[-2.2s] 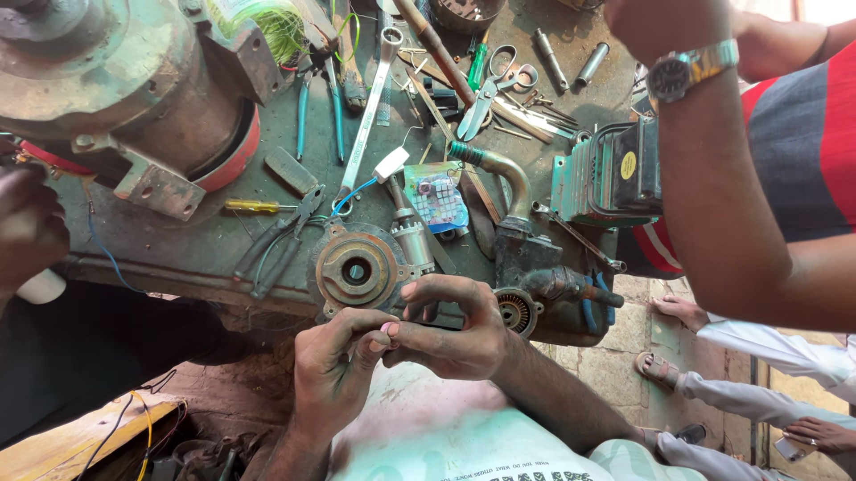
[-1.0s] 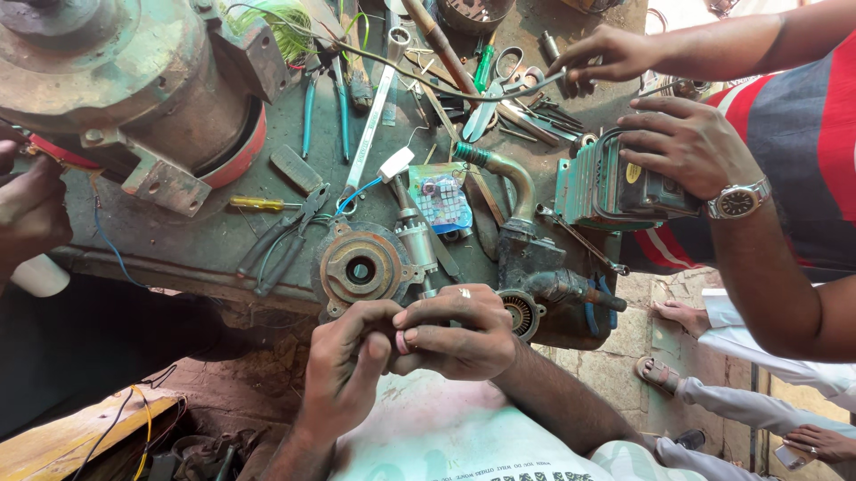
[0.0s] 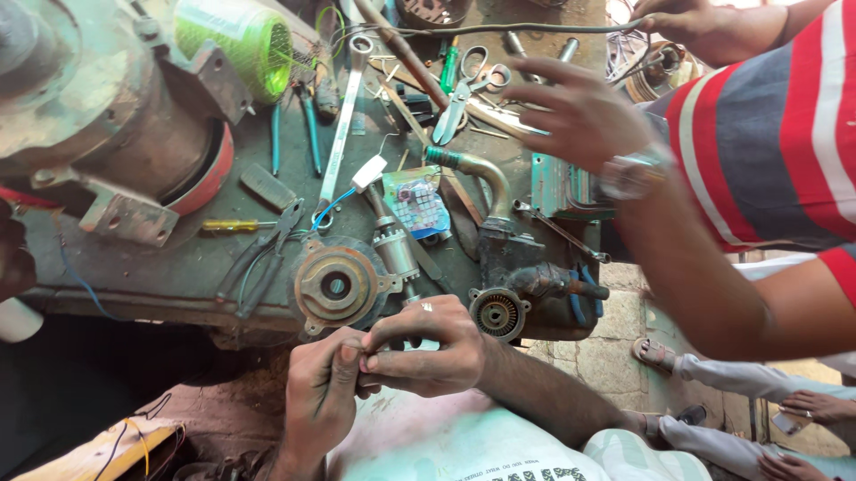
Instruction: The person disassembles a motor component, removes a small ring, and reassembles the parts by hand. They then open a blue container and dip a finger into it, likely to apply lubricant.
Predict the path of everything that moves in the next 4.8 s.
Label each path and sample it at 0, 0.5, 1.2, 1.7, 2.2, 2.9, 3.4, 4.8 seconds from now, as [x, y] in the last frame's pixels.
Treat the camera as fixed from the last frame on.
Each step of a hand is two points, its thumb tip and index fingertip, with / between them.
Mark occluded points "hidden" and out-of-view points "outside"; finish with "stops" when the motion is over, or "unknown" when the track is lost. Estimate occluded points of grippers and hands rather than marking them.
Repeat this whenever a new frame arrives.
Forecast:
small pinkish ring: [364, 361] [360, 355] [376, 359] [386, 362] [417, 361] [420, 359] [506, 419] outside
small dark metal motor part: hidden hidden [404, 352] [453, 342] [471, 347] outside outside outside
left hand: [352, 343]/[370, 362] [363, 362]/[366, 343] [366, 361]/[383, 371] [359, 364]/[397, 370] [411, 361]/[427, 353] [440, 358]/[455, 342] [547, 439]/[554, 435] outside
right hand: [367, 383]/[369, 362] [366, 379]/[371, 350] [379, 390]/[385, 372] [415, 363]/[433, 341] [474, 323]/[462, 320] [587, 467]/[594, 460] outside outside

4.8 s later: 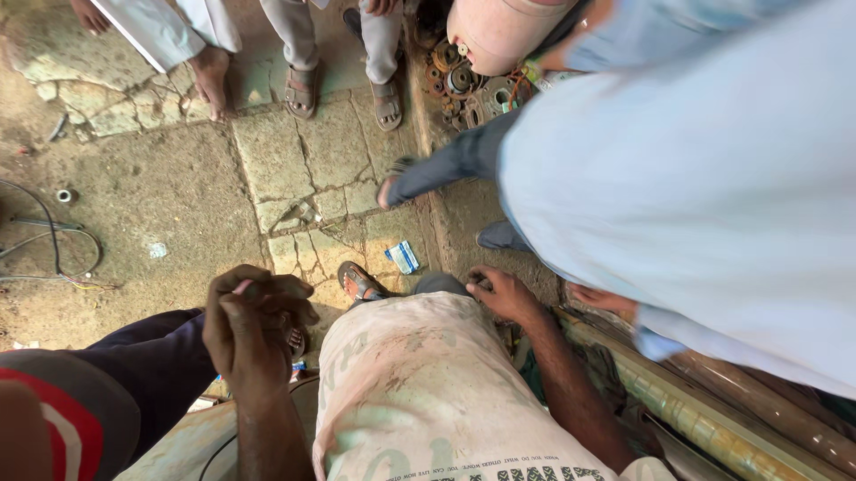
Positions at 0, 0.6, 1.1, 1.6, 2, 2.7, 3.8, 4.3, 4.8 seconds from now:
small pinkish ring: [242, 287] [215, 237] [317, 126] hidden hidden hidden hidden hidden hidden
small dark metal motor part: [481, 282] [499, 156] hidden hidden hidden hidden hidden hidden hidden
blue grease tub: hidden hidden hidden hidden hidden [362, 166] [321, 233] [323, 255] [333, 242]
round blue lid: hidden hidden hidden hidden hidden [352, 144] [300, 239] [307, 259] [318, 249]
left hand: [227, 298]/[259, 273] [194, 225]/[227, 220] [302, 99]/[322, 107] [373, 54]/[384, 62] [386, 143]/[397, 140] [424, 370]/[390, 378] [478, 412]/[476, 420] [443, 344]/[440, 343] [401, 342]/[392, 345]
right hand: [456, 284]/[461, 267] [475, 133]/[475, 127] outside outside outside [347, 154]/[348, 144] [286, 250]/[283, 237] [296, 265]/[278, 256] [304, 256]/[289, 243]

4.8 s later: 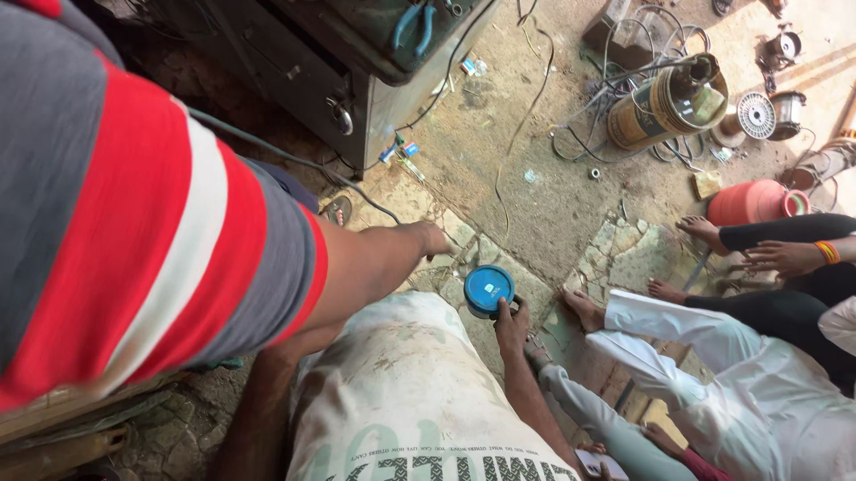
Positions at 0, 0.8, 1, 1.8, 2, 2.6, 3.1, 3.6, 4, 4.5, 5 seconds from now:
blue grease tub: [483, 302] [497, 311] [509, 317] [426, 192] [396, 162] [417, 128] [462, 115] [466, 118] [453, 147] [447, 163] [442, 170]
round blue lid: [490, 289] [503, 298] [514, 303] [475, 177] [441, 134] [448, 93] [492, 76] [499, 83] [486, 113] [481, 134] [475, 139]
left hand: [389, 276]/[392, 266] [373, 314]/[374, 308] [389, 308]/[389, 301] [351, 168]/[400, 156] [301, 149]/[380, 126] [361, 123]/[400, 97] [426, 131]/[421, 99] [436, 140]/[407, 105] [417, 163]/[401, 133] [410, 172]/[395, 145] [403, 178]/[392, 152]
right hand: [499, 278]/[509, 276] [513, 290]/[525, 286] [525, 297]/[538, 294] [516, 175]/[500, 154] [479, 130]/[463, 111] [481, 68]/[456, 59] [527, 59]/[484, 17] [523, 122]/[476, 24] [504, 157]/[471, 56] [493, 180]/[464, 77] [492, 187]/[452, 85]

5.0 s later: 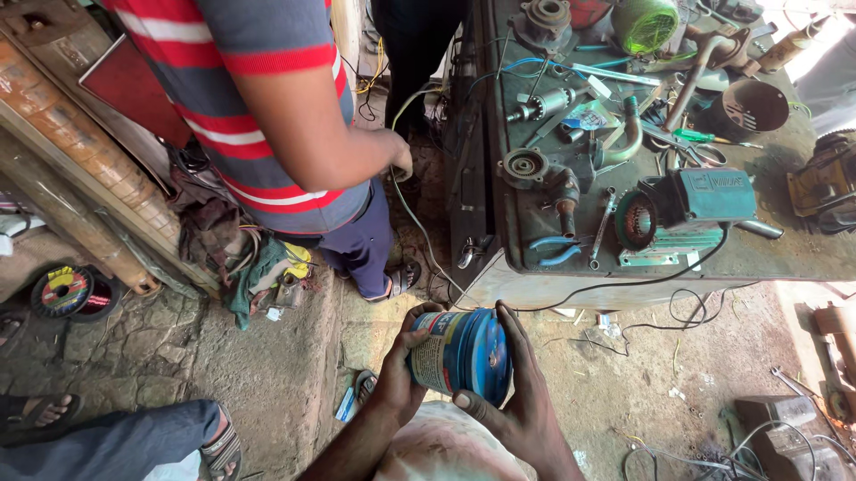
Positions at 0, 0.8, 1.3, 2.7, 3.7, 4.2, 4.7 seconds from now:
blue grease tub: [448, 353] [449, 349] [447, 355] [452, 366] [504, 414] outside outside
round blue lid: [491, 358] [491, 355] [487, 363] [491, 373] [541, 429] outside outside
left hand: [421, 330]/[438, 310] [422, 327]/[437, 308] [423, 330]/[441, 311] [423, 332]/[445, 322] [479, 389]/[498, 364] [420, 447]/[451, 433] outside/[305, 480]
right hand: [456, 399]/[507, 308] [457, 399]/[508, 306] [451, 406]/[499, 306] [461, 414]/[500, 322] outside/[552, 371] outside/[483, 457] outside

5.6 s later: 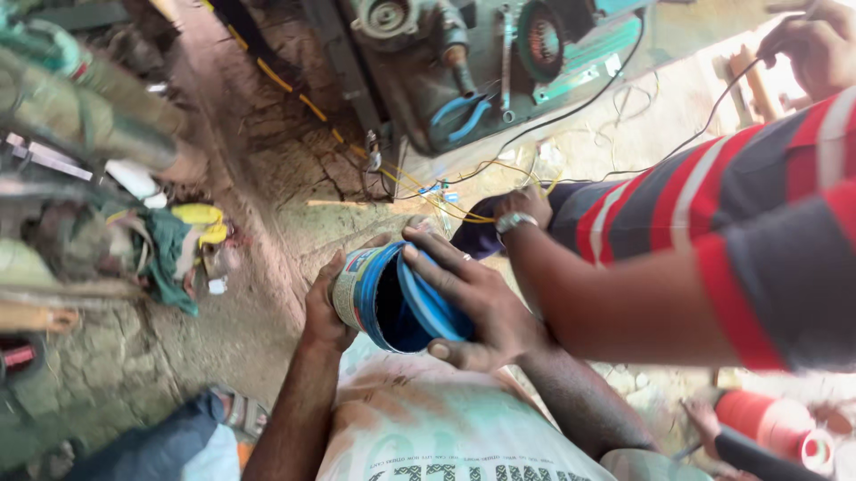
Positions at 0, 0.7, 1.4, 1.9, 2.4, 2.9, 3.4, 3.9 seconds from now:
blue grease tub: [379, 294] [265, 154] [314, 149] [301, 96] [287, 105] [293, 102] [290, 115] [291, 128]
round blue lid: [435, 297] [425, 222] [434, 140] [410, 107] stops
left hand: [337, 250]/[386, 237] [249, 85]/[303, 120] [295, 78]/[337, 105] [287, 3]/[347, 52] [283, 21]/[340, 72] [286, 19]/[337, 67] [284, 31]/[338, 81] [285, 48]/[338, 91]
right hand: [435, 353]/[415, 248] [474, 236]/[447, 197] [501, 107]/[509, 122] [314, 155]/[345, 99] [311, 166]/[322, 121] [263, 198]/[313, 144] [282, 201]/[317, 132] [269, 216]/[305, 158]

